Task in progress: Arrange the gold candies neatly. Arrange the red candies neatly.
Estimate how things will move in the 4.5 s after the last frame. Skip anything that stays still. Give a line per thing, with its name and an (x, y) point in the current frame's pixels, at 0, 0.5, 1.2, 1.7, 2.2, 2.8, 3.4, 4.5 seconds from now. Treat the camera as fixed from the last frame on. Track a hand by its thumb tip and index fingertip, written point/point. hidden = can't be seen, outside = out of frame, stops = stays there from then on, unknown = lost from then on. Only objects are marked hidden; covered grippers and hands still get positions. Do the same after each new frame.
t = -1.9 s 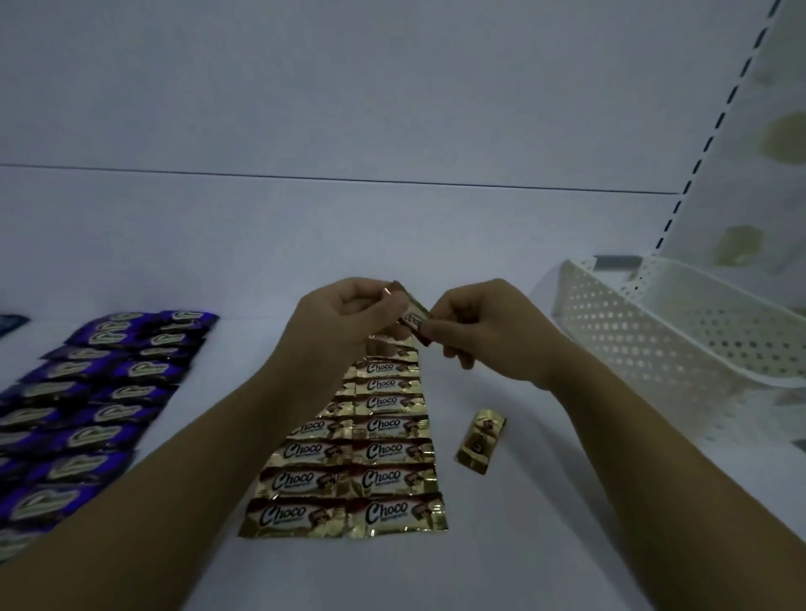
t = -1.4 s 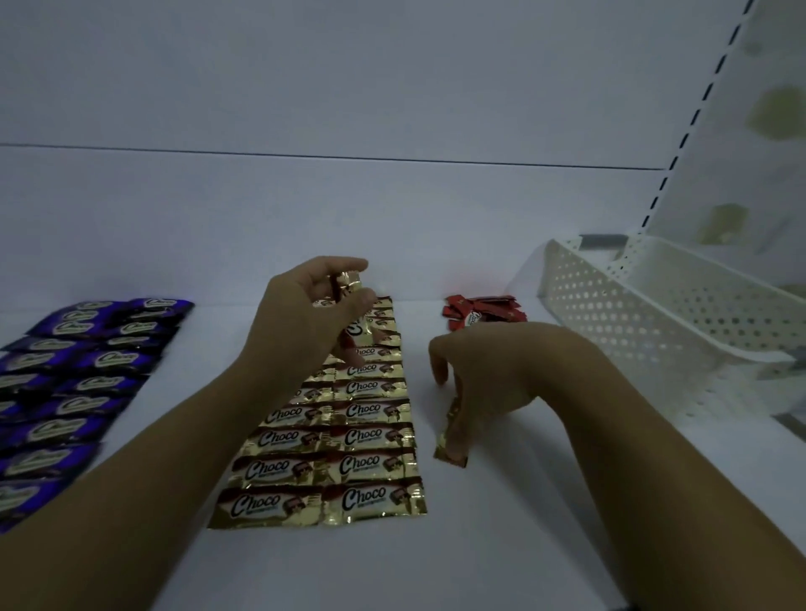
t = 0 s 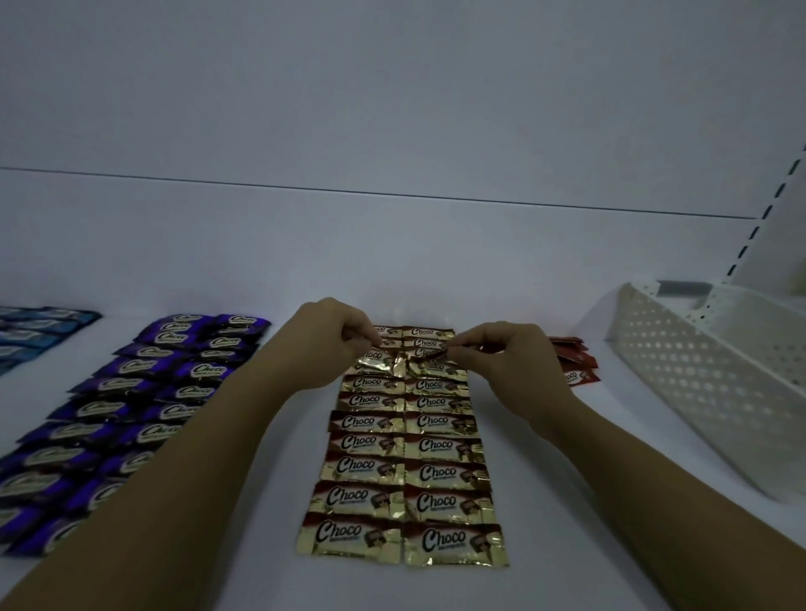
gold Choco candy: (377, 360) (388, 369) (395, 369) hidden hidden hidden hidden hidden
red Choco candy: hidden hidden hidden hidden (529, 361) (518, 339) (517, 321) (518, 346)
left hand: (368, 340)/(384, 342) (383, 363)/(382, 362) (390, 383)/(397, 378) (480, 385)/(474, 369) (515, 340)/(537, 336) (513, 327)/(505, 337) (509, 320)/(504, 324) (516, 327)/(521, 324)
right hand: (450, 348)/(447, 343) (440, 363)/(444, 362) (421, 378)/(415, 371) (516, 316)/(503, 312) (551, 375)/(556, 353) (575, 370)/(575, 345) (566, 338)/(546, 309) (570, 381)/(559, 364)

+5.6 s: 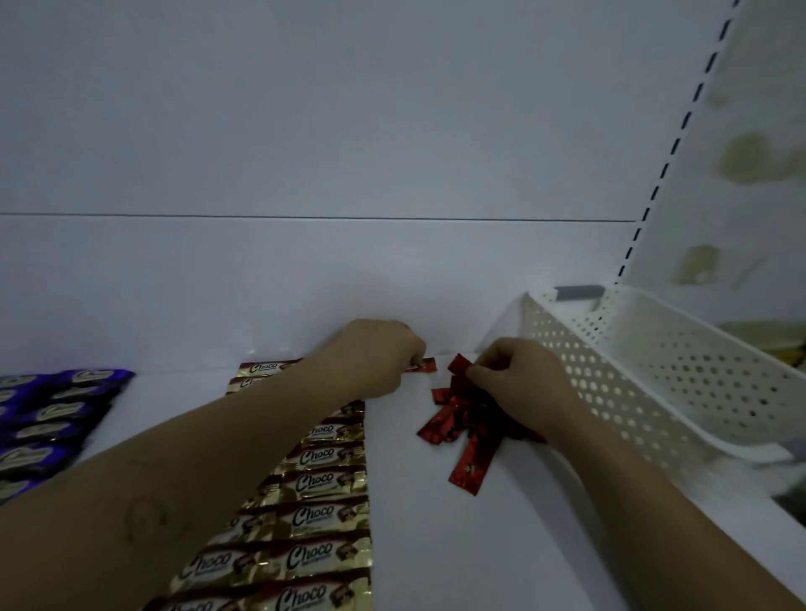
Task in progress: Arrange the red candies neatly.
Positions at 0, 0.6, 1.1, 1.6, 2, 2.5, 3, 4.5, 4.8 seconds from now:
red Choco candy: (463, 369) (457, 332) (471, 326) (460, 360) (464, 360) stops
red Choco candy: hidden hidden hidden hidden hidden hidden (490, 391) (471, 343) (477, 349)
left hand: (397, 358)/(420, 354) (431, 326)/(442, 322) (463, 332)/(465, 328) (424, 367)/(429, 360) (416, 373)/(421, 364) (451, 388)/(461, 373) (465, 386)/(459, 381) (403, 343)/(412, 309) (407, 355)/(415, 316)
right hand: (468, 366)/(475, 375) (468, 342)/(464, 342) (469, 318)/(470, 312) (473, 342)/(479, 311) (461, 375)/(467, 390) (499, 403)/(485, 382) (498, 394)/(492, 379) (479, 336)/(470, 354) (486, 352)/(483, 366)

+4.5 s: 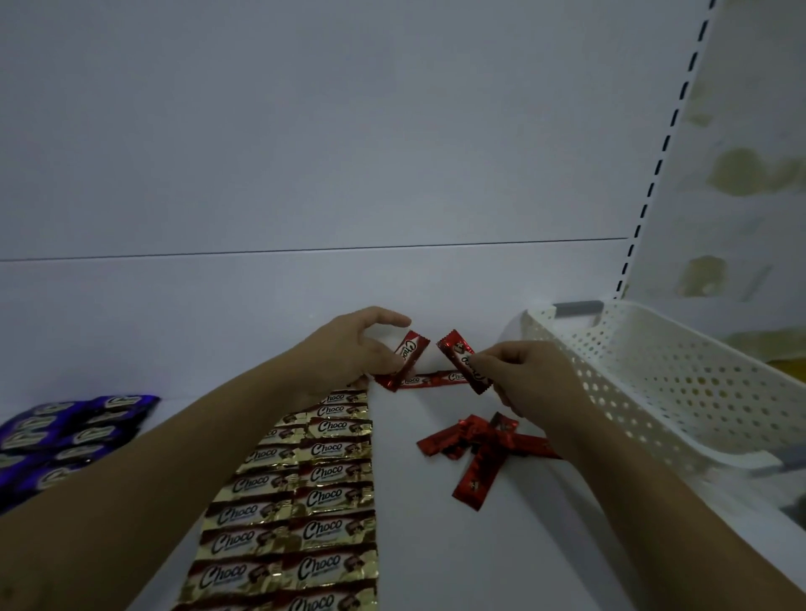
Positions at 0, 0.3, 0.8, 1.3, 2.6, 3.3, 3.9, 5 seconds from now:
red Choco candy: (402, 360) (404, 367) (408, 365) (422, 395) (423, 392) hidden hidden hidden
red Choco candy: (465, 360) (472, 366) (477, 374) (472, 396) (464, 391) stops
red Choco candy: (441, 440) (441, 440) (441, 440) (441, 440) (441, 440) (462, 429) (416, 401) (417, 392)
red Choco candy: hidden hidden hidden hidden hidden (504, 426) (494, 370) (478, 360)
left hand: (403, 362)/(411, 329) (407, 373)/(414, 337) (415, 346)/(406, 360) (411, 379)/(410, 375) (395, 390)/(420, 388) (473, 444)/(468, 412) (430, 389)/(433, 375) (427, 378)/(434, 375)
right hand: (475, 353)/(468, 371) (483, 369)/(481, 382) (480, 377)/(483, 371) (482, 377)/(483, 375) (472, 415)/(462, 401) (508, 444)/(484, 405) (481, 365)/(469, 365) (486, 364)/(487, 339)

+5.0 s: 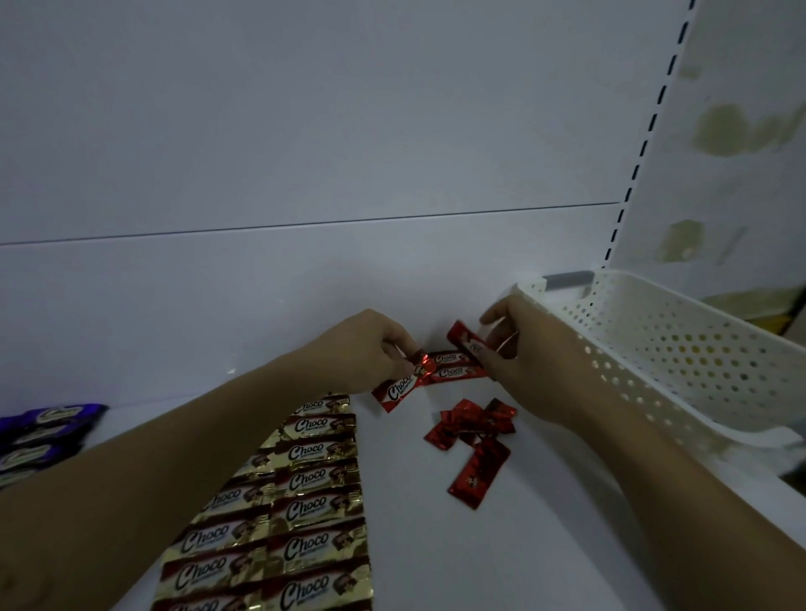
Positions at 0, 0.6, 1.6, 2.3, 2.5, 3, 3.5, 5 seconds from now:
red Choco candy: (404, 382) (428, 403) (423, 393) hidden hidden hidden (419, 399) hidden
red Choco candy: (470, 344) (474, 359) (455, 399) (472, 411) stops
red Choco candy: (452, 425) (452, 425) (452, 425) (449, 422) (455, 433) (431, 421) (423, 418) hidden
red Choco candy: hidden hidden hidden (476, 426) (487, 397) (485, 373) (478, 412) (457, 412)
left hand: (414, 365)/(422, 361) (426, 402)/(431, 387) (418, 389)/(424, 380) (452, 434)/(441, 426) (464, 432)/(454, 394) (425, 407)/(439, 396) (419, 400)/(422, 374) (487, 449)/(468, 436)
right hand: (477, 346)/(477, 320) (475, 351)/(469, 321) (466, 389)/(436, 381) (481, 419)/(473, 424) (493, 383)/(475, 380) (492, 367)/(481, 350) (487, 388)/(470, 388) (509, 414)/(480, 392)

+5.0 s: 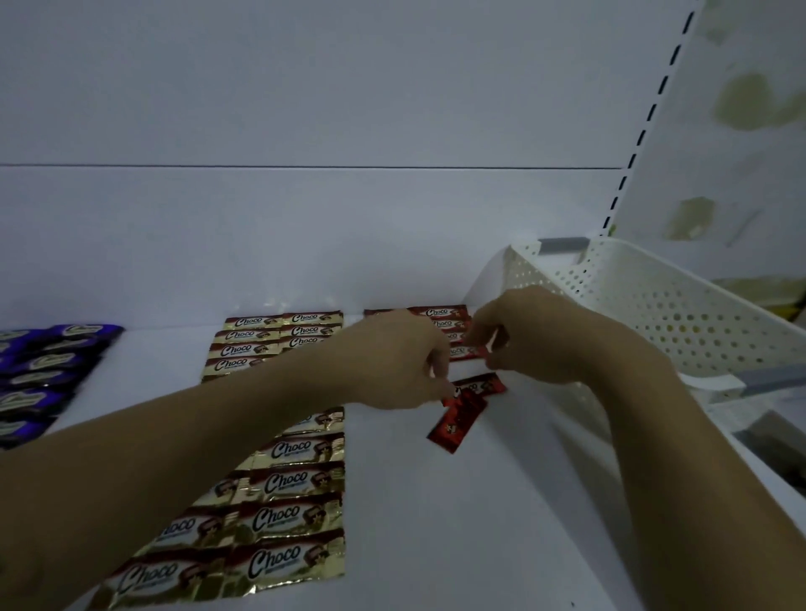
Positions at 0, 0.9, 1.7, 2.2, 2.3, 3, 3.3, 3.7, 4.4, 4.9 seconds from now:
red Choco candy: (457, 420) (425, 352) (388, 333) (412, 381) (414, 381) (414, 373) (416, 372) (400, 374) (404, 375) (407, 375)
red Choco candy: (476, 387) (456, 380) (450, 353) (463, 385) (463, 385) (448, 370) (449, 370) (450, 371) (450, 379) (450, 379)
left hand: (460, 384)/(444, 375) (431, 365)/(430, 356) (388, 321)/(400, 315) (418, 382)/(425, 368) (417, 378)/(425, 371) (417, 367)/(424, 357) (420, 362)/(425, 352) (418, 353)/(424, 345) (422, 351)/(413, 334) (410, 335)/(404, 308)
right hand: (485, 359)/(461, 338) (461, 378)/(443, 361) (451, 343)/(439, 337) (458, 389)/(443, 361) (460, 391)/(442, 368) (457, 366)/(438, 348) (459, 363)/(442, 347) (449, 352)/(431, 342) (437, 349)/(431, 318) (436, 338)/(434, 301)

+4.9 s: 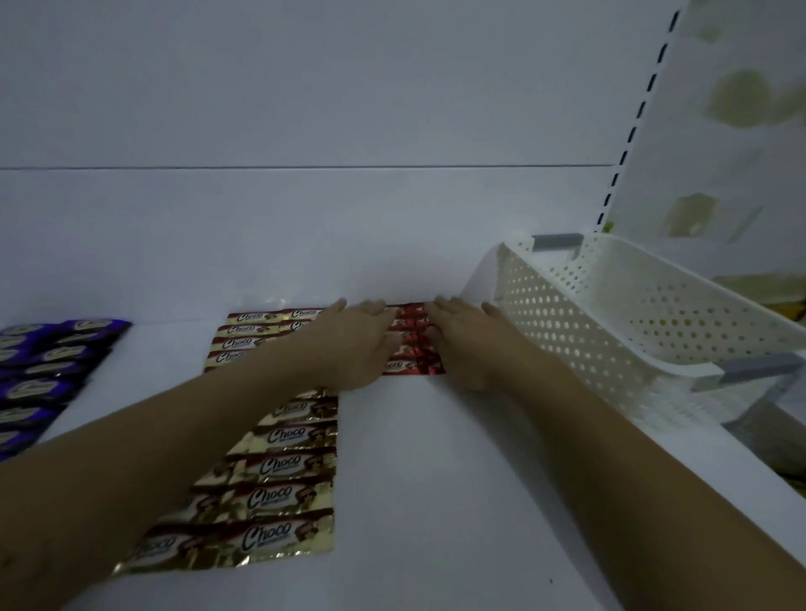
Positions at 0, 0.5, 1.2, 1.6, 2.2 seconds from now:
left hand: (400, 333)/(397, 307) (192, 469)/(236, 383) (241, 392)/(236, 342) (242, 395)/(235, 347) (256, 392)/(260, 346)
right hand: (427, 336)/(426, 300) (239, 456)/(246, 377) (258, 399)/(274, 340) (257, 401)/(270, 350) (261, 397)/(274, 344)

